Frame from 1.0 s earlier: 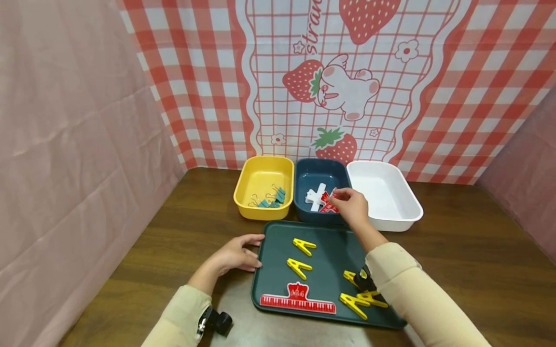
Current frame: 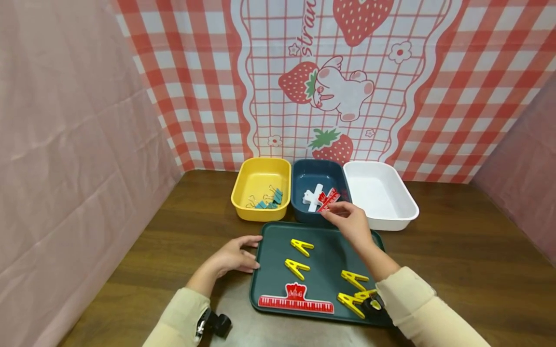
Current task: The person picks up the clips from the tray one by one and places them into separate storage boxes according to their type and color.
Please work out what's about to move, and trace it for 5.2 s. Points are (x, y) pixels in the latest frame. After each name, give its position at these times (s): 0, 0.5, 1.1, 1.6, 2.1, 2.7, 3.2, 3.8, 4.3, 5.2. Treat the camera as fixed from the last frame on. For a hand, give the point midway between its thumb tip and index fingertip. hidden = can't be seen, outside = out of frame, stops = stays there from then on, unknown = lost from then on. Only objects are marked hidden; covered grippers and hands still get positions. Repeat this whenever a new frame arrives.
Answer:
long red piano-key music clip: (295, 302) (295, 302) (295, 302) (295, 302) (295, 302) (296, 303) (297, 303) (298, 296) (299, 285) (307, 262)
right hand: (331, 210) (327, 222) (321, 242) (314, 256) (306, 274) (305, 288) (305, 287) (307, 280) (309, 270) (319, 247)

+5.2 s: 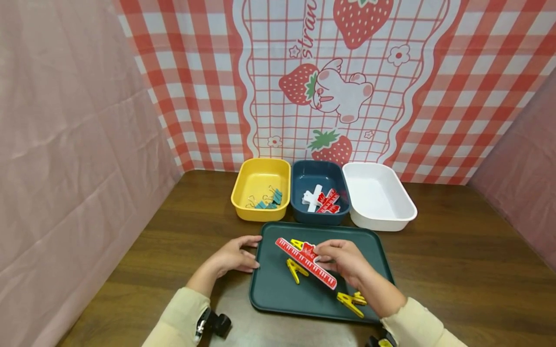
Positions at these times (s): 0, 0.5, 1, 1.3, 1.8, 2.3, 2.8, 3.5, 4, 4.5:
long red piano-key music clip: (307, 261) (309, 249) (315, 235) (317, 227) (318, 215) (318, 206) (316, 196) (317, 190) (312, 196) (312, 196)
right hand: (319, 247) (321, 235) (329, 224) (332, 217) (332, 208) (332, 199) (331, 189) (331, 184) (333, 184) (336, 186)

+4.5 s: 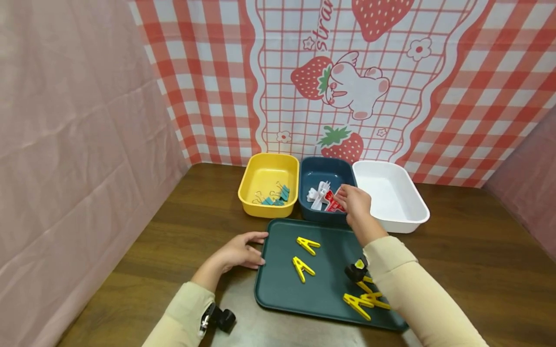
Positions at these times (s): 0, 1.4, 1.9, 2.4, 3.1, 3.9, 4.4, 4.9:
yellow clothespin: (308, 245) (308, 245) (308, 245) (308, 245) (306, 245) (307, 244) (313, 239) (322, 239)
right hand: (347, 185) (338, 212) (327, 226) (318, 238) (314, 247) (315, 245) (321, 240) (330, 240)

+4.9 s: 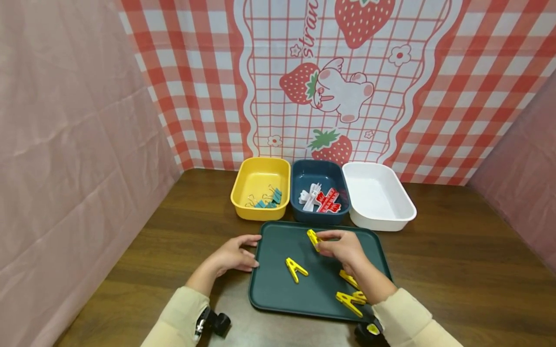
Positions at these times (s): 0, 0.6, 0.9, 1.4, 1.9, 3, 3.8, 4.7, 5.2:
yellow clothespin: (314, 239) (329, 241) (339, 240) (354, 241) (368, 234) (380, 209) (381, 199) (377, 189) (369, 208)
right hand: (321, 240) (336, 241) (346, 241) (361, 242) (372, 234) (382, 210) (385, 200) (382, 189) (385, 188)

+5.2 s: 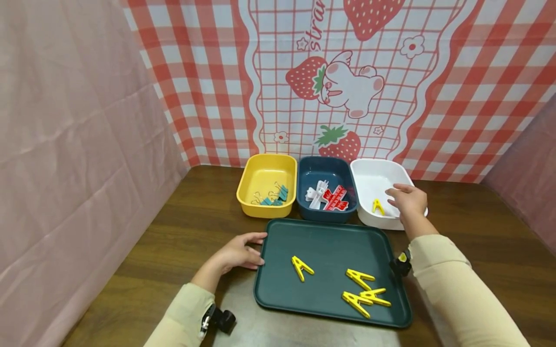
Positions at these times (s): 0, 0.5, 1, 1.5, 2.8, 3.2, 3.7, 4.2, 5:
right hand: (394, 186) (393, 188) (388, 192) (376, 197) (333, 211) (315, 227) (302, 258) (302, 267) (309, 254)

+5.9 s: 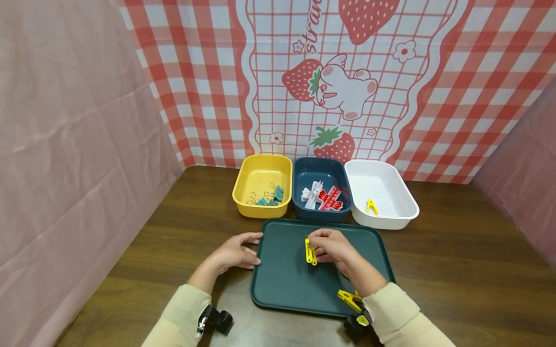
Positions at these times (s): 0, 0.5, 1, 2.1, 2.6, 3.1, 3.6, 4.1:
yellow clothespin: (310, 252) (319, 247) (329, 241) (351, 228) (366, 216) (375, 211) (376, 203) (364, 201)
right hand: (313, 241) (322, 237) (332, 229) (355, 217) (372, 208) (382, 202) (386, 193) (387, 185)

